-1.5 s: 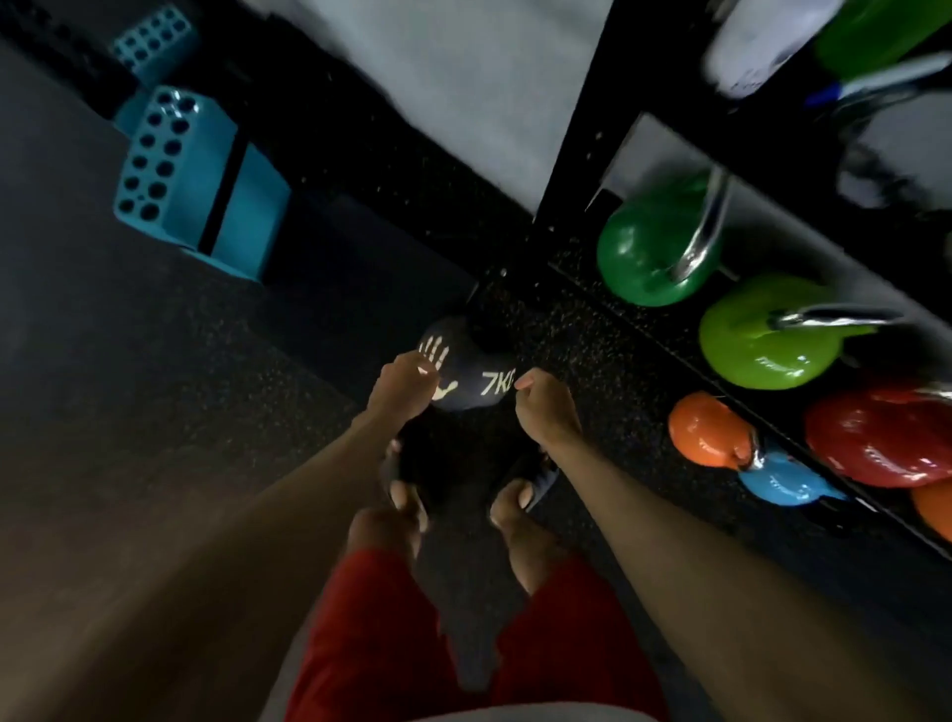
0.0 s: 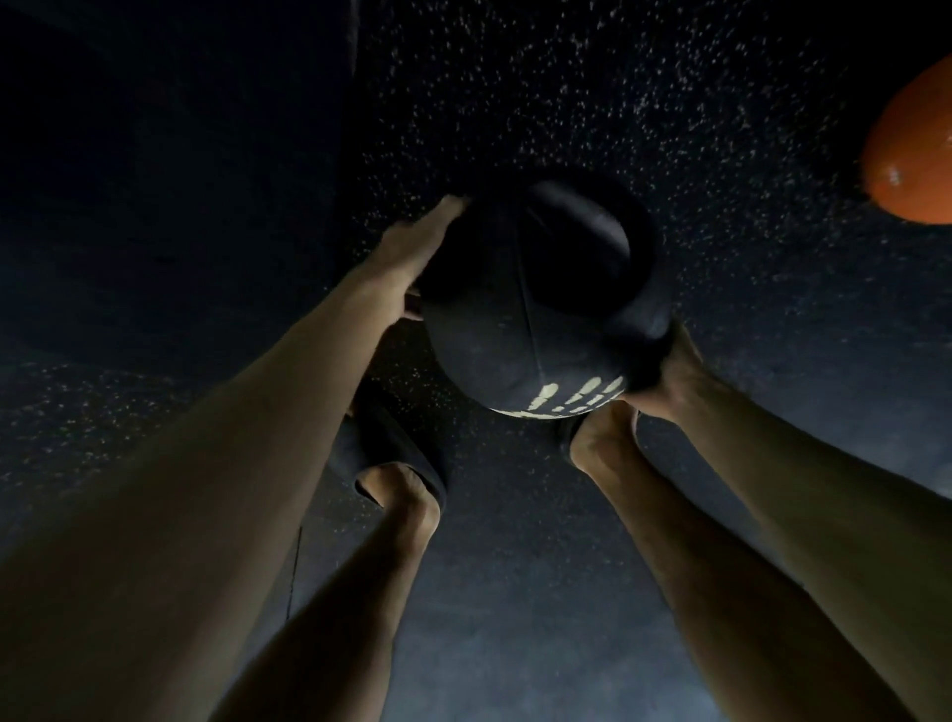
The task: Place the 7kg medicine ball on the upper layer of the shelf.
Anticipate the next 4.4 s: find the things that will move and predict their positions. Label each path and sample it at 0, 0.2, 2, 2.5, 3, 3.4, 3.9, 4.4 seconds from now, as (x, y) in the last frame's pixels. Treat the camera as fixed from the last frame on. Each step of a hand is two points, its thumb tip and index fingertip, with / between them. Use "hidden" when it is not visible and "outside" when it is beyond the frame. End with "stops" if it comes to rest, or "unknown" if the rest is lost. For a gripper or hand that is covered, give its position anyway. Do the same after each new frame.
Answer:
left hand: (476, 194)/(443, 245) (514, 182)/(460, 238) unknown

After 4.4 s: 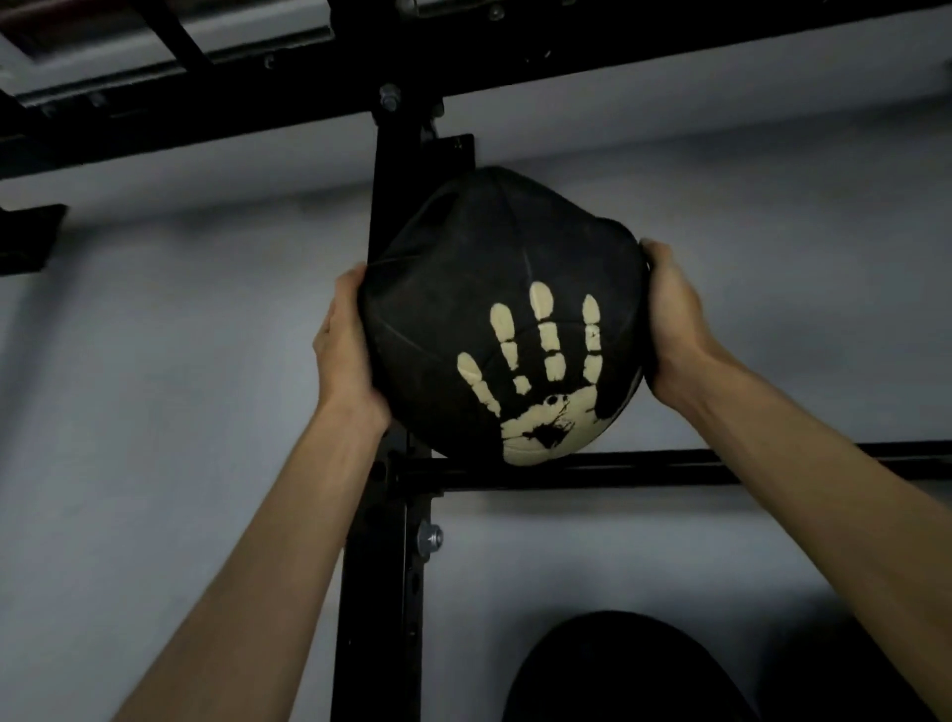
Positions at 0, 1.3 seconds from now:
black 7kg medicine ball with handprint: (506, 317) (530, 357)
left hand: (378, 271)/(401, 285) (487, 257)/(495, 275)
right hand: (631, 243)/(581, 265) (637, 304)/(626, 301)

